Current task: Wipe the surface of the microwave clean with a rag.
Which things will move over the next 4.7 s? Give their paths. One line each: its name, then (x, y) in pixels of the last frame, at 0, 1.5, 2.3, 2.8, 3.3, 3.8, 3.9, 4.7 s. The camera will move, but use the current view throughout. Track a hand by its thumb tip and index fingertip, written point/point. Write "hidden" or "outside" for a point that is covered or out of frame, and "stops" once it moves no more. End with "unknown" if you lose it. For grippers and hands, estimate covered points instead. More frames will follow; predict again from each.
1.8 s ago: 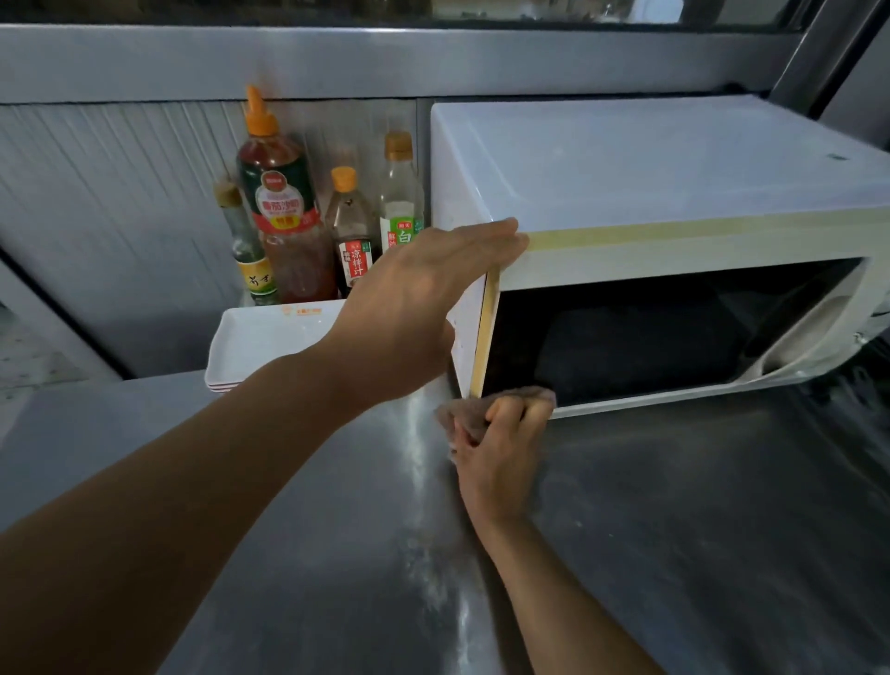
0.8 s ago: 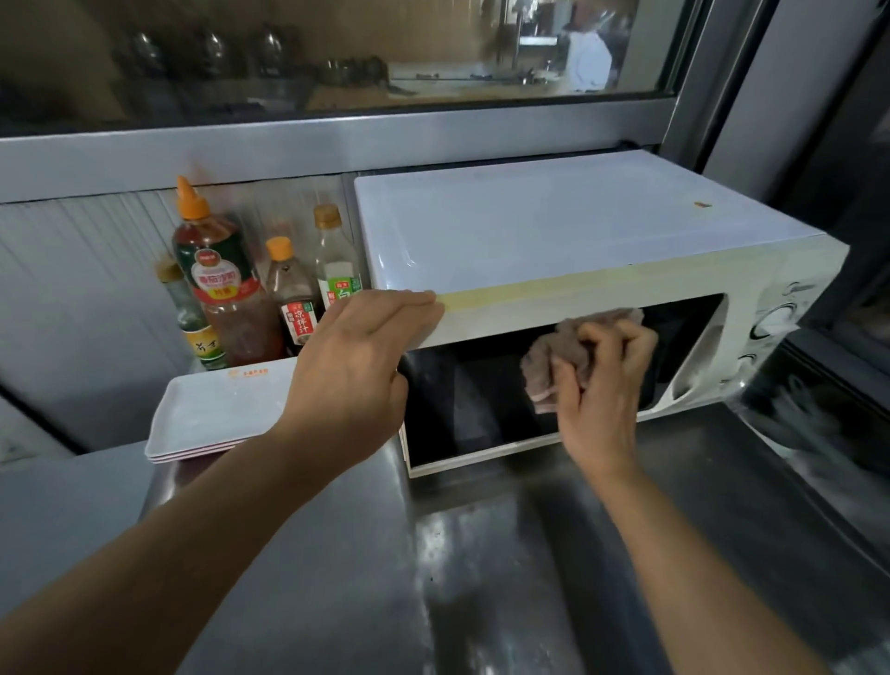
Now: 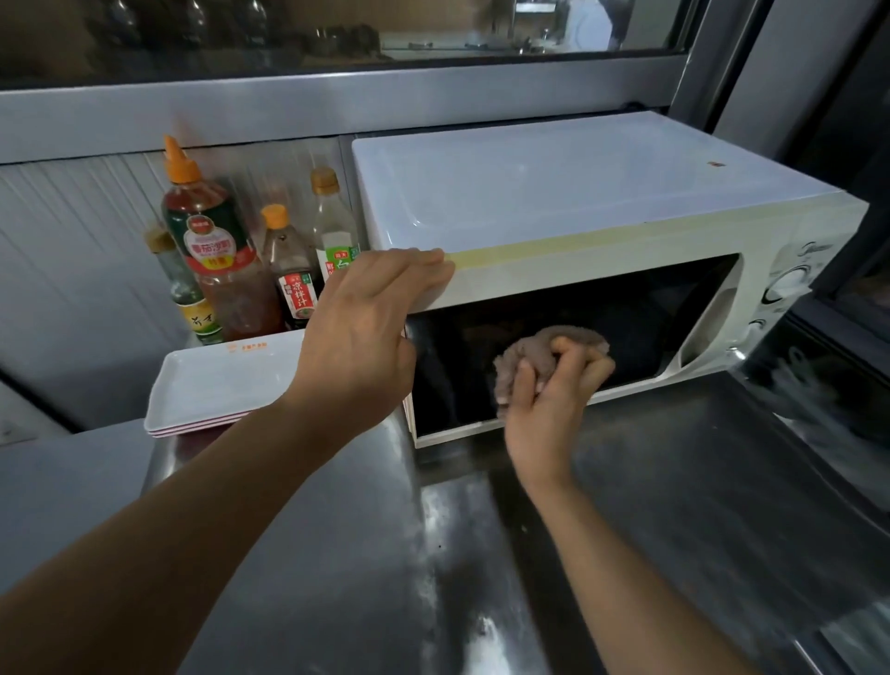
brown cloth rag: (540, 362) (640, 378) (619, 376) (587, 343) (577, 323) (532, 421) (494, 435) (545, 422)
left hand: (384, 337)/(434, 264) (541, 299)/(572, 253) (542, 297)/(578, 244) (461, 319)/(496, 258) (413, 332)/(452, 258) (418, 331)/(452, 261) (416, 328)/(451, 256) (389, 344)/(435, 268)
right hand: (531, 368)/(544, 351) (671, 377)/(656, 370) (624, 368)/(636, 357) (577, 351)/(594, 338) (572, 318)/(593, 302) (531, 419)/(543, 406) (497, 427)/(510, 416) (548, 405)/(549, 397)

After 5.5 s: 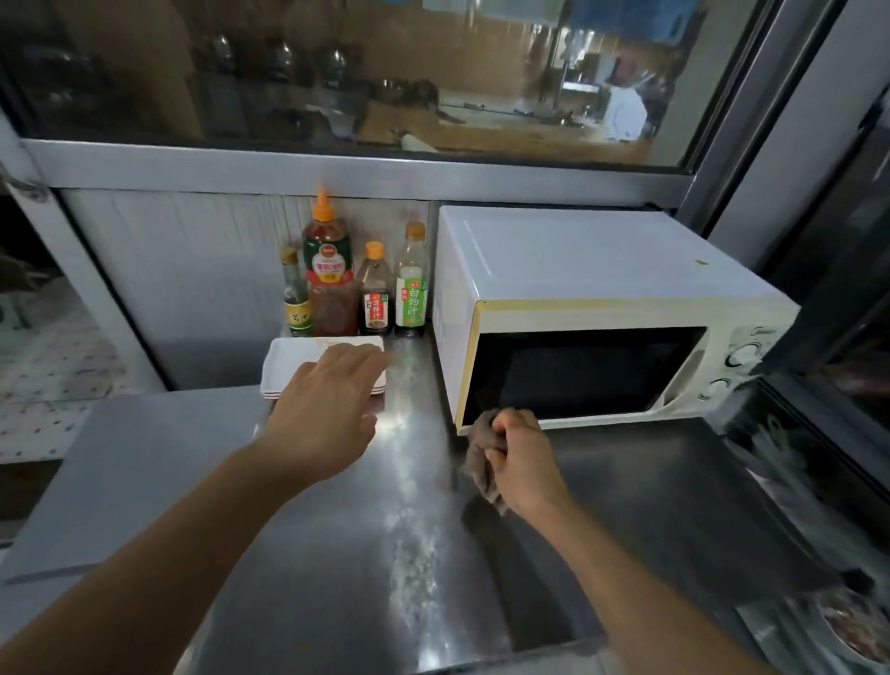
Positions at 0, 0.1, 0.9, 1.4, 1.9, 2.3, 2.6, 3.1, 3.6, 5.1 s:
brown cloth rag: (487, 452) (481, 457) (423, 403) (373, 338) (464, 280) (488, 294) (480, 291) (478, 328) (464, 302) (458, 236)
left hand: (371, 406)/(392, 346) (353, 425)/(371, 357) (278, 408)/(304, 342) (274, 338)/(316, 294) (338, 304)/(381, 278) (397, 278)/(437, 244) (421, 257)/(458, 219) (424, 255)/(462, 227) (424, 232)/(458, 207) (408, 247)/(459, 202)
right hand: (490, 437)/(489, 423) (485, 439)/(484, 425) (425, 388)/(425, 374) (390, 333)/(390, 347) (464, 310)/(458, 280) (465, 327)/(472, 301) (458, 315)/(471, 284) (455, 360)/(461, 320) (443, 330)/(452, 307) (436, 270)/(443, 236)

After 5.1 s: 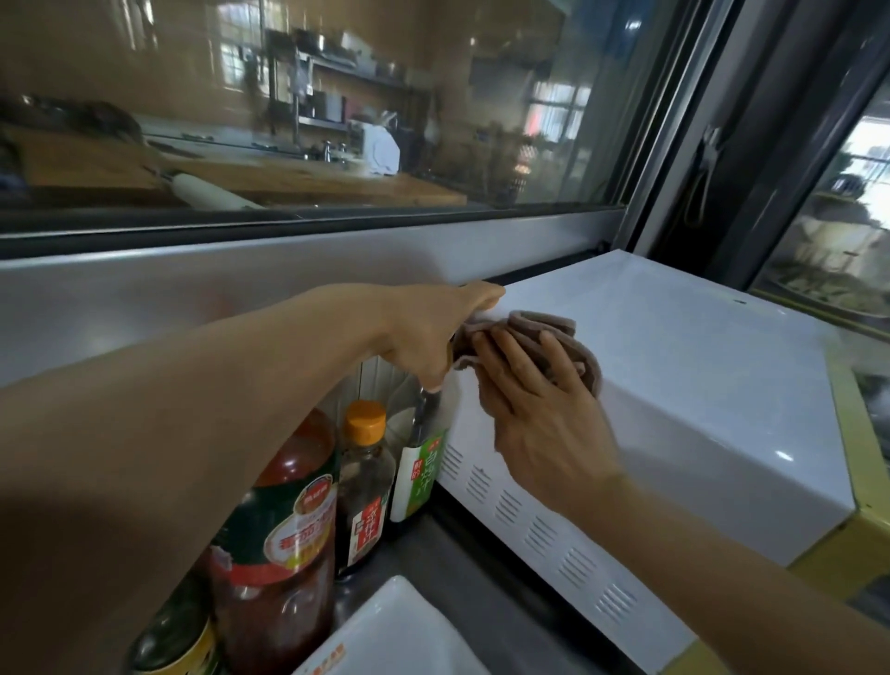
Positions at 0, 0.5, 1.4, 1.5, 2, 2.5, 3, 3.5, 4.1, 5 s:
brown cloth rag: (531, 348) (539, 370) (601, 504) (670, 466) (755, 517) (740, 556) (687, 599) (617, 566) (546, 524) (484, 487)
left hand: (439, 393)/(502, 288) (435, 405)/(504, 302) (463, 433)/(542, 322) (466, 441)/(541, 321) (527, 490)/(598, 349) (528, 497)/(596, 354) (484, 431)/(588, 339) (448, 444)/(537, 322) (445, 436)/(537, 321) (452, 424)/(537, 321)
right hand: (505, 416)/(489, 351) (517, 441)/(503, 377) (596, 569)/(564, 505) (658, 530)/(617, 452) (751, 577)/(694, 490) (728, 606)/(682, 522) (690, 673)/(640, 580) (618, 638)/(581, 566) (555, 629)/(530, 557) (469, 532)/(441, 486)

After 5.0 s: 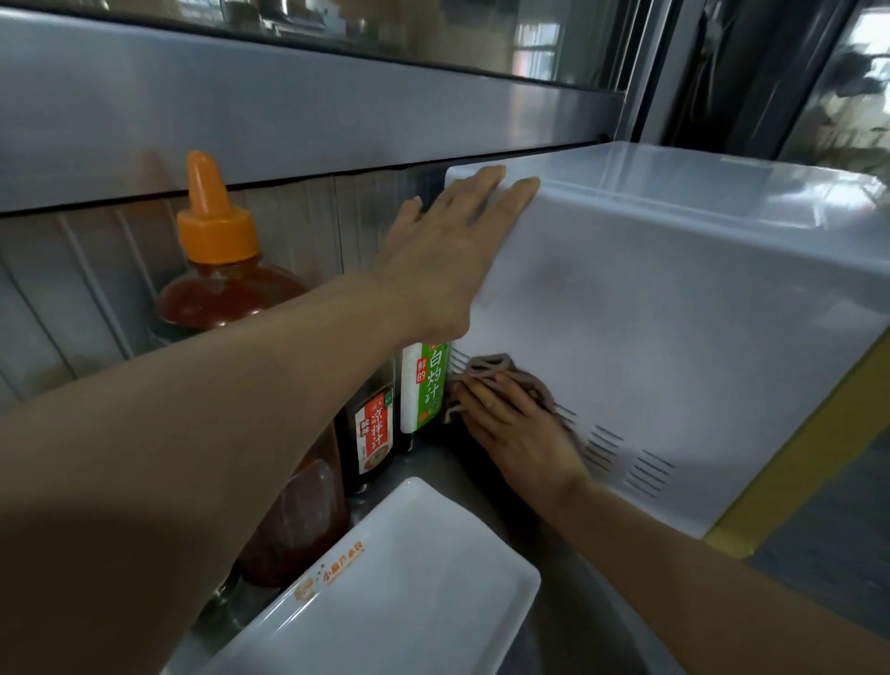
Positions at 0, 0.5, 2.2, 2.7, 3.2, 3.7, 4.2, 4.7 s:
brown cloth rag: (496, 390) (641, 482) outside (740, 545) (722, 569) outside hidden hidden
left hand: (450, 311)/(528, 169) (502, 330)/(593, 176) (584, 375)/(706, 206) (588, 378)/(700, 207) (577, 376)/(700, 203) (649, 493)/(794, 279) unknown
right hand: (485, 436)/(450, 393) (665, 570)/(607, 501) (759, 428)/(826, 349) (710, 608)/(701, 514) (731, 627)/(710, 567) outside unknown

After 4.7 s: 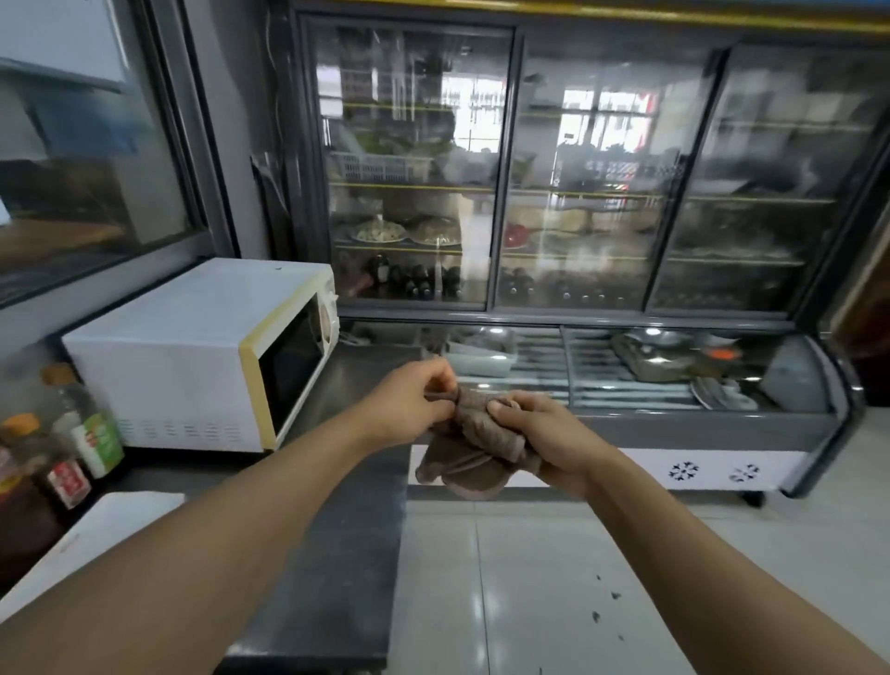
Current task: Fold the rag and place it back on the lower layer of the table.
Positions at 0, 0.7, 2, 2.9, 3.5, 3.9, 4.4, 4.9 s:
brown cloth rag: (470, 443) (600, 429) (539, 320) (483, 357) (460, 398) (447, 442) (408, 501) (382, 521)
left hand: (451, 408)/(452, 398) (576, 391)/(574, 386) (519, 292)/(520, 301) (469, 357)/(468, 366) (464, 410)/(451, 417) (447, 455)/(437, 461) (406, 514)/(395, 518) (382, 539)/(371, 540)
right hand: (485, 404)/(477, 412) (629, 380)/(633, 398) (554, 288)/(546, 283) (483, 340)/(482, 342) (464, 390)/(450, 388) (448, 434)/(434, 428) (409, 485)/(400, 484) (386, 506)/(376, 500)

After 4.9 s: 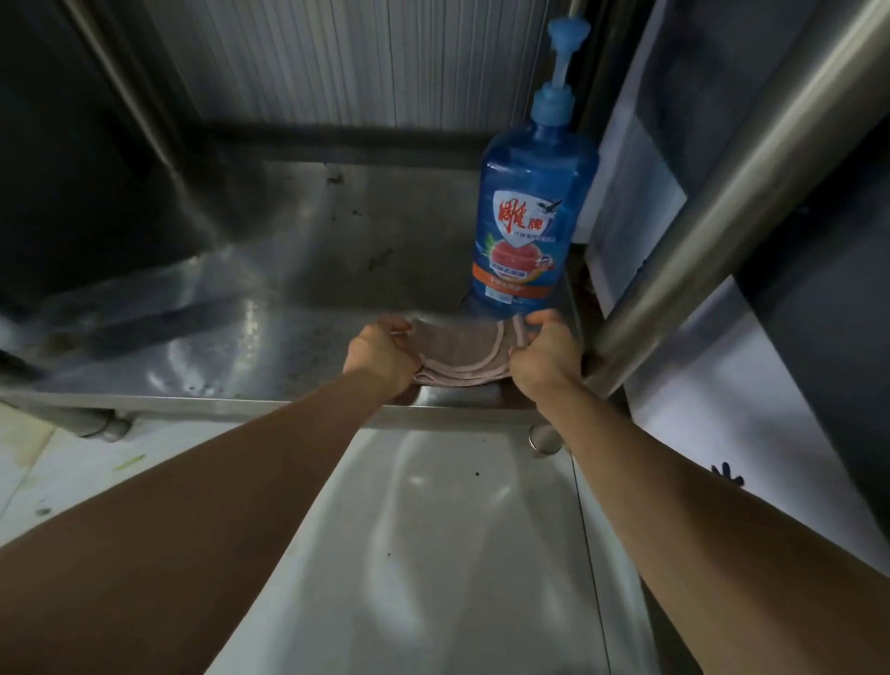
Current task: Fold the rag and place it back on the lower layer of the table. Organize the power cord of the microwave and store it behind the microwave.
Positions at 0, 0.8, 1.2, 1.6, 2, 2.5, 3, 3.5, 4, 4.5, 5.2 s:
brown cloth rag: (464, 349) (508, 311) (508, 311) (508, 311) (508, 311) (508, 311) hidden hidden hidden hidden hidden
left hand: (406, 350)/(408, 328) (318, 440)/(338, 260) unknown
right hand: (510, 352)/(524, 319) (588, 482)/(591, 296) unknown

